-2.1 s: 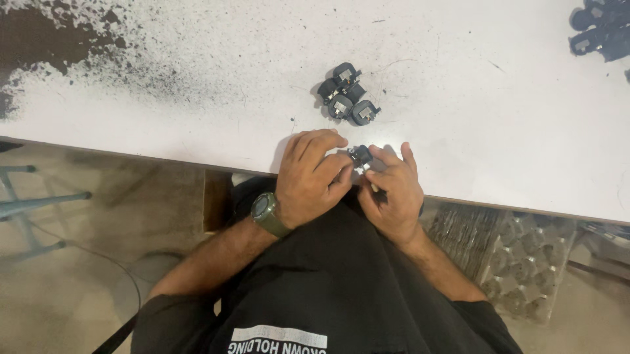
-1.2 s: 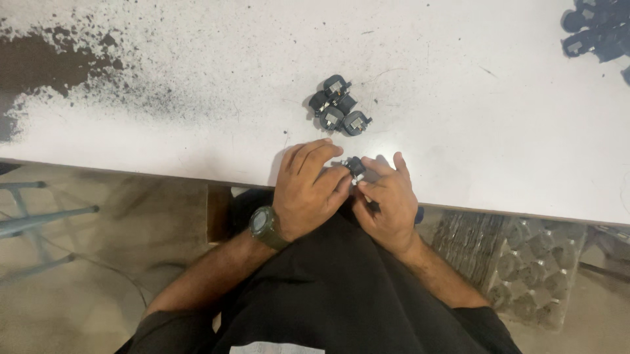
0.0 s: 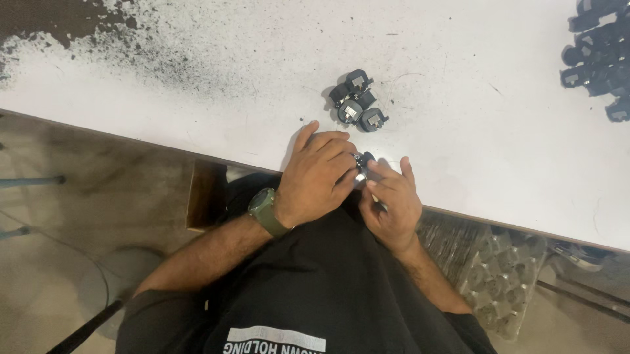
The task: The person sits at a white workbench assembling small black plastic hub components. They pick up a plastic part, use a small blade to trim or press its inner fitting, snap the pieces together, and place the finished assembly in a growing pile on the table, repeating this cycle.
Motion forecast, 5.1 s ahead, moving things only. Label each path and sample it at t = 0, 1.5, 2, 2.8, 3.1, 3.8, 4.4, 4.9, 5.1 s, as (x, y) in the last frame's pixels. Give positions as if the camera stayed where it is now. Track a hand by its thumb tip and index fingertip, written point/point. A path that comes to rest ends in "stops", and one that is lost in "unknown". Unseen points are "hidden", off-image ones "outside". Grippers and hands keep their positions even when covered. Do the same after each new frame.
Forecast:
small blade with taped handle: (370, 191) (383, 177) (382, 154) (385, 160) (386, 160) (381, 162) (384, 165) stops
black plastic bobbin part: (364, 161) (364, 167) (365, 169) (366, 171) (367, 171) (367, 176) stops
left hand: (352, 174)/(351, 168) (366, 182)/(357, 163) (367, 171)/(354, 166) (343, 170)/(343, 165) (318, 147)/(314, 129) (358, 185)/(362, 180) (357, 184)/(368, 170) (351, 178)/(356, 170) (354, 181)/(360, 174)
right hand: (367, 186)/(371, 184) (376, 199)/(379, 191) (364, 185)/(375, 161) (361, 183)/(379, 172) (358, 183)/(380, 172) (360, 189)/(376, 174) stops

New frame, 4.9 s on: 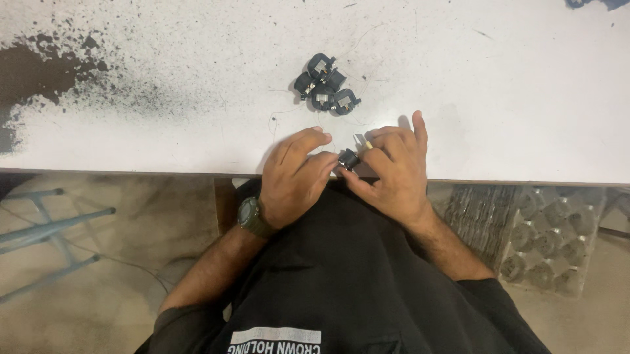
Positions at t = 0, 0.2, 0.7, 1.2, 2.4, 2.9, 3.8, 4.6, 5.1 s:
small blade with taped handle: (365, 143) (365, 145) (357, 151) (360, 149) (368, 142) (375, 161) (355, 165) (355, 167) (351, 169)
black plastic bobbin part: (348, 159) (349, 161) (347, 169) (343, 169) (339, 165) (337, 155) (331, 150) (332, 146) (326, 146)
left hand: (332, 163)/(333, 154) (334, 166)/(336, 158) (341, 169)/(339, 163) (326, 178)/(332, 157) (329, 178)/(331, 151) (339, 168)/(338, 138) (332, 161)/(331, 133) (320, 161)/(323, 132) (311, 161)/(317, 132)
right hand: (345, 170)/(360, 155) (345, 175)/(359, 156) (344, 183)/(351, 158) (344, 179)/(355, 158) (355, 169)/(360, 156) (368, 168)/(377, 146) (346, 163)/(351, 155) (347, 167)/(348, 155) (345, 170)/(346, 157)

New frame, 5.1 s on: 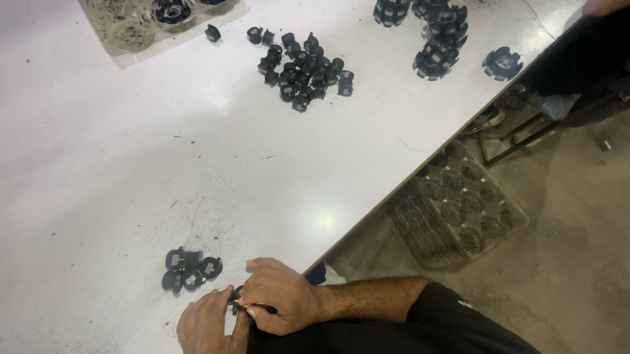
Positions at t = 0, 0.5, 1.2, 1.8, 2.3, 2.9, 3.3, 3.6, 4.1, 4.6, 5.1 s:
small blade with taped handle: (256, 306) (256, 302) (266, 298) (268, 298) (267, 296) (268, 295) (264, 294) (265, 293) (269, 288) (262, 253) (289, 226)
black plastic bobbin part: (236, 298) (236, 298) (244, 290) (245, 288) (245, 287) (248, 285) (248, 286) (248, 286) (247, 286) (260, 271) (275, 202)
black plastic bobbin part: (211, 267) (211, 267) (211, 267) (211, 267) (211, 267) (211, 267) (211, 267) (211, 267) (211, 267) (211, 267) (259, 256)
left hand: (243, 313)/(229, 288) (243, 307)/(229, 286) (247, 303)/(229, 284) (248, 300)/(230, 283) (249, 299)/(232, 282) (251, 299)/(232, 280) (250, 299)/(234, 280) (250, 300)/(234, 280) (251, 297)/(233, 280) (231, 305)/(222, 274) (256, 267)/(247, 255)
right hand: (253, 311)/(245, 301) (251, 305)/(246, 297) (260, 300)/(257, 290) (262, 299)/(259, 296) (266, 299)/(265, 293) (269, 298)/(267, 293) (268, 297)/(263, 295) (268, 297)/(265, 292) (270, 292)/(268, 287) (267, 279)/(259, 260) (295, 245)/(284, 236)

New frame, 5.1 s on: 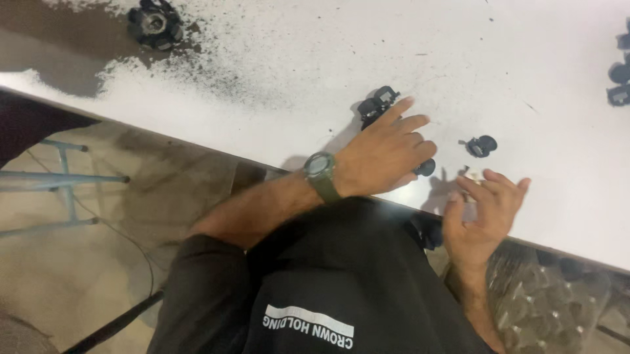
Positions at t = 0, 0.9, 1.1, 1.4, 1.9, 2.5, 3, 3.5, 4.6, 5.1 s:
small blade with taped handle: (472, 176) (417, 163) (417, 164) (411, 186) (403, 195) (400, 192) (395, 183) (420, 177) (408, 174) (410, 174)
black plastic bobbin part: (424, 166) (393, 169) (393, 170) (391, 167) (391, 167) (393, 167) (392, 165) (394, 163) (394, 187) (393, 186)
left hand: (412, 170)/(419, 155) (385, 179)/(392, 174) (378, 180)/(381, 175) (380, 178)/(379, 171) (380, 176)/(380, 173) (383, 172)/(378, 174) (380, 172)/(379, 170) (371, 163)/(369, 158) (390, 179)/(382, 179) (387, 182)/(385, 177)
right hand: (453, 192)/(458, 177) (394, 186)/(409, 167) (392, 186)/(408, 171) (403, 189)/(414, 182) (395, 190)/(402, 184) (394, 188)/(401, 185) (396, 188)/(399, 184) (416, 184)/(416, 179) (387, 197)/(401, 180) (386, 196)/(402, 181)

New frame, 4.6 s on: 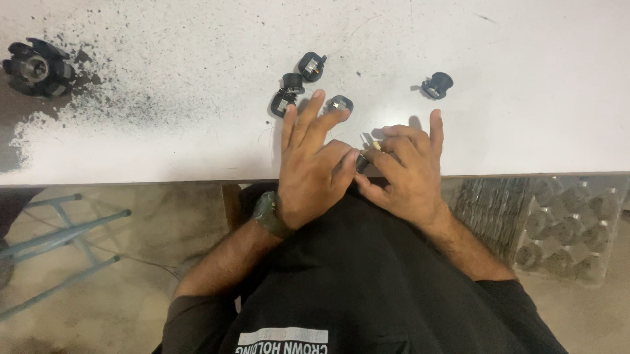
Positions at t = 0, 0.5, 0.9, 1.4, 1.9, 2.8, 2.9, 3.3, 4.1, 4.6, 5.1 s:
small blade with taped handle: (372, 143) (374, 142) (376, 142) (377, 141) (375, 183) (422, 120) (412, 124) (376, 128) (387, 131) (404, 143) (382, 168)
black plastic bobbin part: (360, 162) (359, 161) (357, 159) (358, 160) (360, 159) (456, 83) stops
black plastic bobbin part: (340, 106) (340, 106) (340, 106) (340, 106) (340, 106) (349, 105) (350, 120) (357, 155) (365, 151) stops
left hand: (352, 156)/(344, 159) (350, 161)/(345, 157) (344, 168)/(341, 166) (341, 165)/(338, 159) (347, 168)/(338, 166) (350, 120)/(336, 103) (351, 133)/(342, 109) (356, 171)/(355, 137) (344, 173)/(345, 163) (358, 178)/(346, 161) (351, 167)/(351, 157)
right hand: (358, 173)/(366, 152) (357, 172)/(367, 154) (356, 173)/(370, 154) (360, 173)/(369, 153) (368, 178)/(372, 171) (425, 144)/(414, 130) (415, 143)/(405, 134) (369, 167)/(364, 140) (372, 166)/(381, 145) (390, 161)/(391, 155) (378, 168)/(383, 168)

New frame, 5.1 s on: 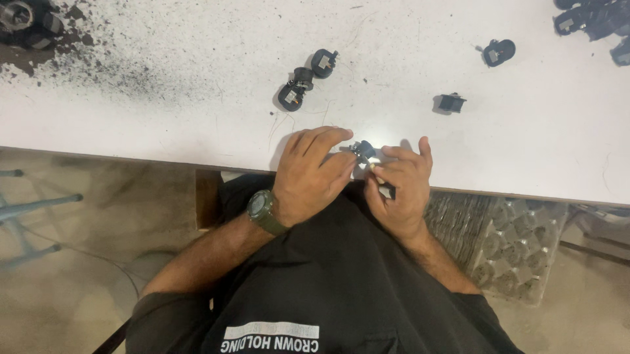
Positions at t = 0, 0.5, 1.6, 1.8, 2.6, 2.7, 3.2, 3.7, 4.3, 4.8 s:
small blade with taped handle: (376, 171) (373, 173) (368, 165) (392, 153) (385, 142) (383, 142) (379, 145) (375, 187) (485, 136) (433, 138)
black plastic bobbin part: (363, 151) (365, 151) (363, 151) (367, 148) (368, 154) (366, 156) (361, 160) (363, 160) (421, 94) (447, 54)
left hand: (349, 166)/(351, 156) (355, 164)/(354, 157) (348, 163)/(348, 150) (352, 163)/(348, 133) (351, 167)/(351, 158) (355, 172)/(356, 162) (347, 166)/(342, 160) (349, 170)/(345, 164) (303, 117)/(299, 93) (282, 102)/(300, 75)
right hand: (371, 172)/(378, 171) (369, 172)/(375, 174) (368, 168)/(370, 170) (392, 165)/(390, 159) (365, 167)/(379, 152) (367, 169)/(378, 155) (365, 174)/(374, 156) (366, 179)/(371, 173) (480, 141)/(498, 136) (430, 156)/(426, 148)

